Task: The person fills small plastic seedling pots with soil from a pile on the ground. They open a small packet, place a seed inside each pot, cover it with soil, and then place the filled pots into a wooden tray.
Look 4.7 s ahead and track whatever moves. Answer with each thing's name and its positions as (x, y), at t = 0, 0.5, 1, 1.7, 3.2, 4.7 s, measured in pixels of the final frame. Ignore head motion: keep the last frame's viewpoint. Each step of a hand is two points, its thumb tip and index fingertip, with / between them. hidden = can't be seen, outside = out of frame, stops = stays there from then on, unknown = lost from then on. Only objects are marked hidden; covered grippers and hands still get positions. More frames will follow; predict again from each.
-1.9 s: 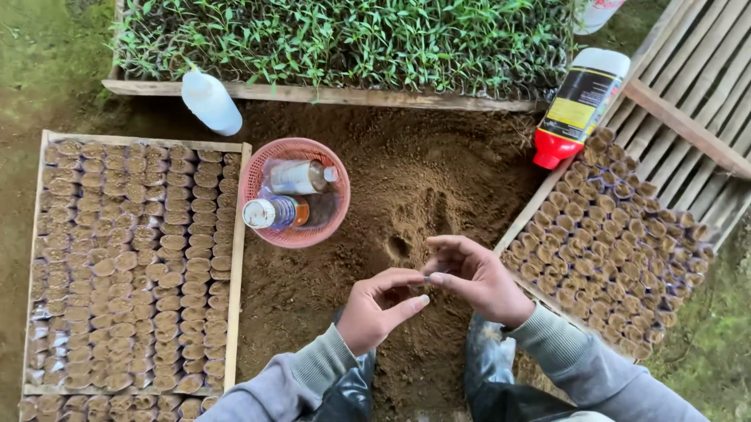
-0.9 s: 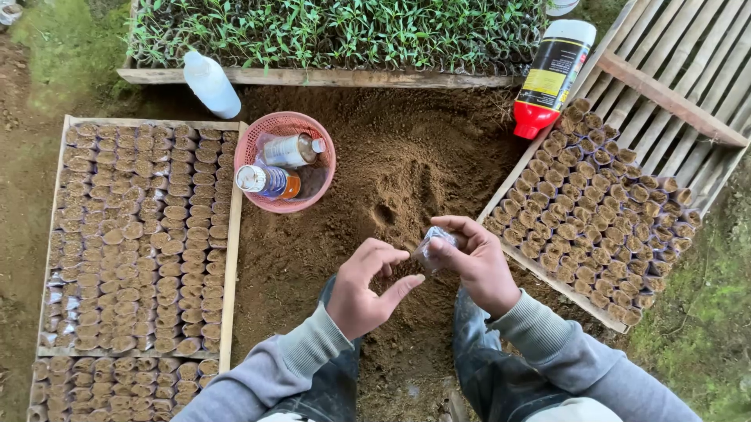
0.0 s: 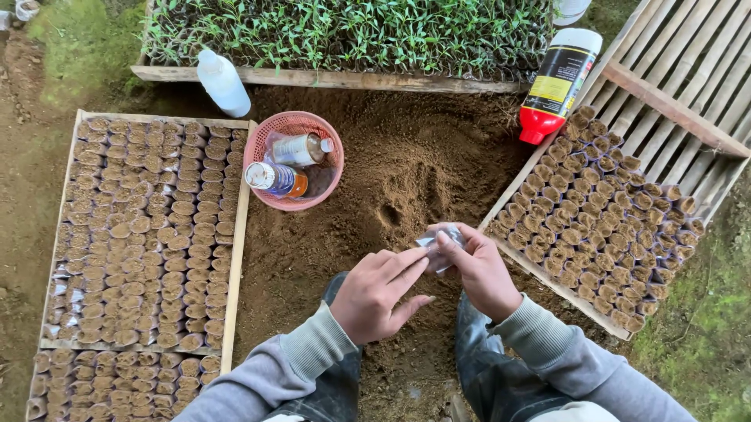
small plastic seedling bag: (439, 250) (436, 251) (435, 254) (435, 257) (409, 243) (389, 217)
left hand: (430, 296)/(429, 260) (429, 297)/(425, 255) (423, 294)/(424, 258) (426, 303)/(432, 266) (412, 296)/(413, 254) (389, 254)/(396, 225)
right hand: (439, 234)/(429, 227) (434, 246)/(426, 252) (433, 245)/(426, 264) (427, 243)/(419, 273) (422, 241)/(419, 249) (415, 234)/(405, 224)

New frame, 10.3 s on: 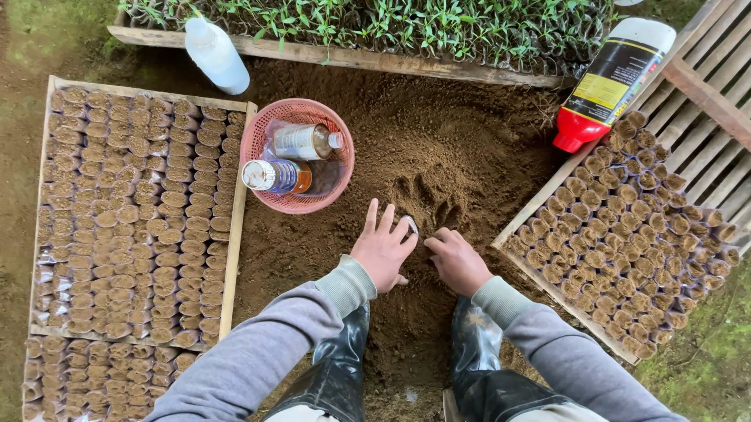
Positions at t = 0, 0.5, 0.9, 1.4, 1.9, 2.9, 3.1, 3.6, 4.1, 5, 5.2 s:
small plastic seedling bag: (408, 226) (409, 227) (409, 225) (410, 226) (412, 227) (409, 223) (412, 225) (401, 253) (401, 264) stops
left hand: (406, 280)/(412, 235) (409, 285)/(415, 239) (407, 282)/(408, 241) (409, 278)/(409, 234) (410, 280)/(411, 237) (407, 281)/(406, 234) (410, 269)/(407, 232) (393, 224)/(423, 238) (389, 229)/(432, 256) (377, 229)/(422, 254) (382, 229)/(422, 252)
right hand: (432, 258)/(426, 245) (423, 246)/(411, 229) (435, 246)/(406, 229) (437, 241)/(424, 223) (427, 259)/(424, 248) (417, 239)/(412, 231) (423, 236)/(417, 231) (403, 266)/(403, 257) (402, 310)/(393, 273) (430, 269)/(416, 262) (430, 263)/(423, 258)

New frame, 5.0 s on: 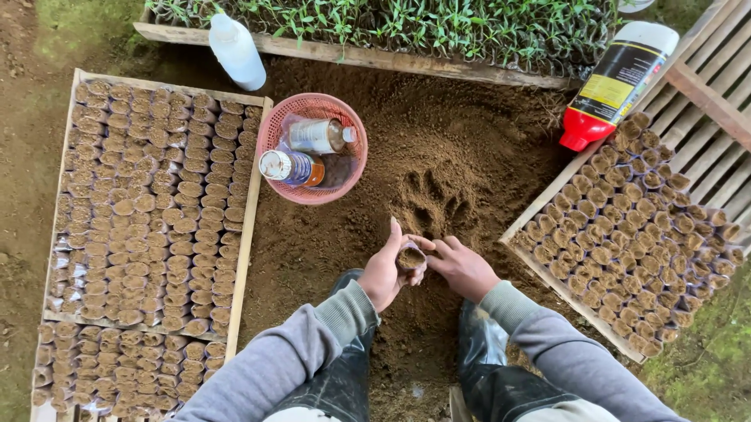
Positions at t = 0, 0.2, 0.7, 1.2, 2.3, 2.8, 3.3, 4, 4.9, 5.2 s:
small plastic seedling bag: (411, 258) (410, 256) (414, 254) (422, 251) (423, 257) (422, 265) (423, 270) stops
left hand: (392, 220)/(434, 246) (395, 221)/(434, 244) (411, 225)/(437, 233) (419, 226)/(441, 237) (420, 230)/(450, 241) (425, 232)/(452, 249) (432, 237)/(451, 263) (430, 236)/(453, 262) (432, 235)/(452, 265) (430, 233)/(452, 268)
right hand: (439, 265)/(426, 258) (440, 259)/(433, 253) (430, 253)/(418, 242) (431, 287)/(427, 237) (430, 303)/(422, 250) (428, 313)/(417, 261) (425, 319)/(417, 264) (423, 321)/(416, 268) (423, 316)/(413, 264) (421, 316)/(416, 261)

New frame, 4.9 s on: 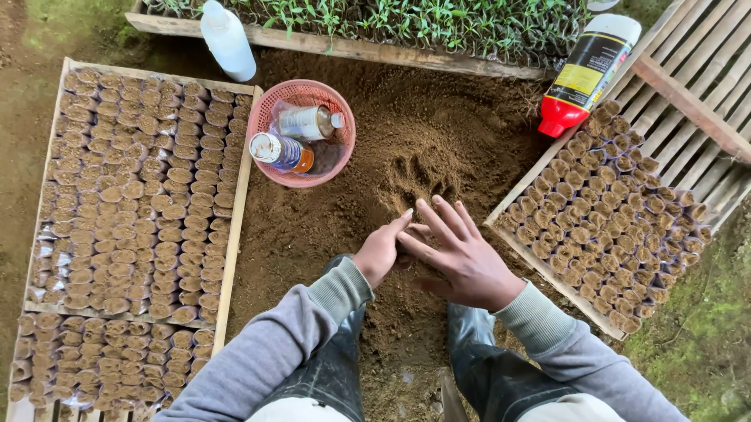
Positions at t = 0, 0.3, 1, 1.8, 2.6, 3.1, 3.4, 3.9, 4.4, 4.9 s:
small plastic seedling bag: (407, 246) (407, 247) (411, 262) (412, 246) (414, 245) (414, 247) (414, 249) (414, 249) (421, 259) (426, 268)
left hand: (417, 208)/(437, 236) (416, 206)/(437, 239) (394, 217)/(428, 269) (390, 201)/(445, 233) (396, 204)/(444, 237) (399, 203)/(446, 239) (395, 205)/(444, 242) (400, 205)/(448, 242) (399, 213)/(446, 253) (407, 218)/(452, 261)
right hand: (409, 286)/(399, 233) (408, 286)/(402, 230) (418, 279)/(407, 250) (418, 289)/(411, 238) (418, 292)/(412, 242) (419, 292)/(414, 241) (418, 290)/(415, 236) (417, 295)/(410, 242) (422, 295)/(423, 235) (426, 285)/(422, 260)

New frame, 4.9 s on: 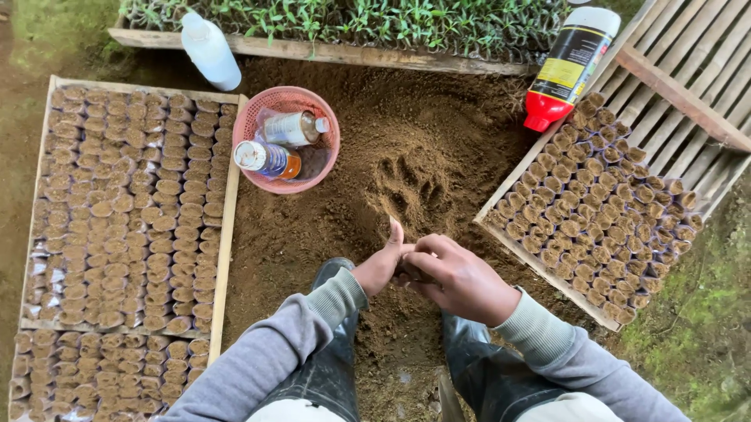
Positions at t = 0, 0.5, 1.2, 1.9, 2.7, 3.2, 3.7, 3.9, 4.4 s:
small plastic seedling bag: (411, 267) (455, 247) (658, 189) (663, 154) (661, 155) (658, 157) (660, 154) (660, 154) hidden
left hand: (392, 219)/(439, 260) (409, 227)/(431, 255) (421, 242)/(417, 218) (416, 240)/(411, 212) (407, 245)/(405, 219) (404, 242)/(402, 217) (407, 237)/(405, 214) (411, 214)/(411, 195) (366, 132)/(366, 93)
right hand: (412, 284)/(407, 259) (451, 262)/(449, 241) (634, 199)/(649, 187) (652, 164)/(649, 152) (659, 165)/(645, 150) (659, 176)/(643, 166) (663, 170)/(653, 157) (669, 157)/(662, 144) (544, 125)/(527, 122)

